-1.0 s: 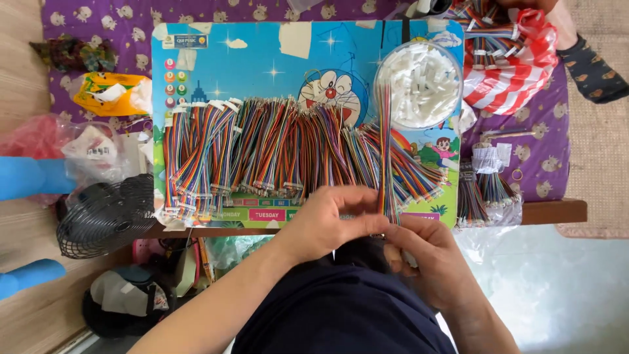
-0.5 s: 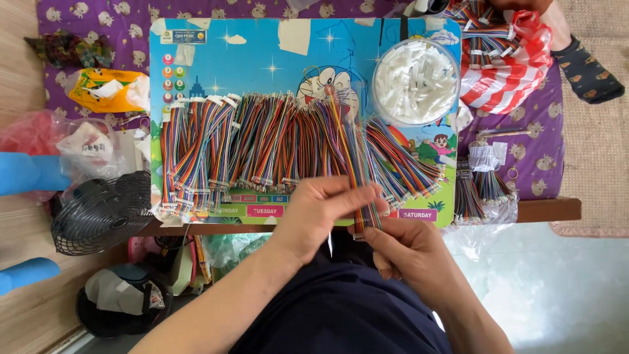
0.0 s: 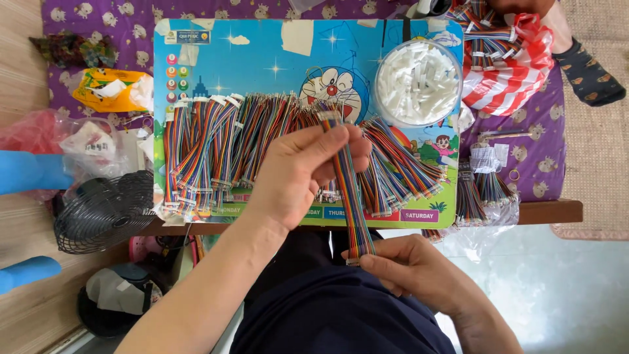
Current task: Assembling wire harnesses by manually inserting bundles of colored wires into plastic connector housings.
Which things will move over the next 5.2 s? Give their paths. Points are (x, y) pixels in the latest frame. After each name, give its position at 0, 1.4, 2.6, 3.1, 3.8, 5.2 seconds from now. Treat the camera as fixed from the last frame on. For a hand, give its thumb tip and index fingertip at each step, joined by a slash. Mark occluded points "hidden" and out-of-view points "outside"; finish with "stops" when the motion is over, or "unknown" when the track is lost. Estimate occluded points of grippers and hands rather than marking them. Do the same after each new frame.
multicolored ribbon wire bundle: (347, 187) (343, 213) (301, 250) (299, 250) (299, 250) (354, 233)
white plastic connector housing: hidden (388, 220) (374, 237) (370, 237) (369, 239) (376, 226)
left hand: (345, 135)/(358, 129) (363, 223)/(366, 234) (358, 249)/(351, 259) (355, 250)/(349, 260) (356, 248)/(344, 260) (366, 225)/(365, 238)
right hand: (360, 260)/(344, 266) (392, 215)/(377, 204) (382, 242)/(366, 225) (382, 242)/(367, 225) (376, 245)/(368, 234) (376, 233)/(372, 222)

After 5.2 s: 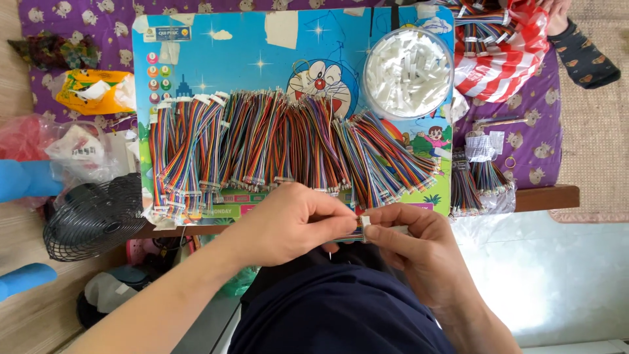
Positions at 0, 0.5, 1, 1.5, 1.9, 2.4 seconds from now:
multicolored ribbon wire bundle: (342, 235) (350, 229) (337, 217) (207, 161) (188, 150) (188, 150)
white plastic connector housing: (366, 226) (363, 230) (363, 219) (221, 119) (210, 111) (196, 100)
left hand: (355, 226)/(355, 239) (352, 231)/(333, 250) (351, 223)/(327, 232) (224, 128)/(226, 136) (246, 126)/(243, 114) (375, 198)/(375, 201)
right hand: (367, 231)/(363, 220) (361, 237)/(360, 232) (365, 226)/(367, 219) (379, 211)/(381, 219) (368, 208)/(382, 210) (372, 215)/(370, 222)

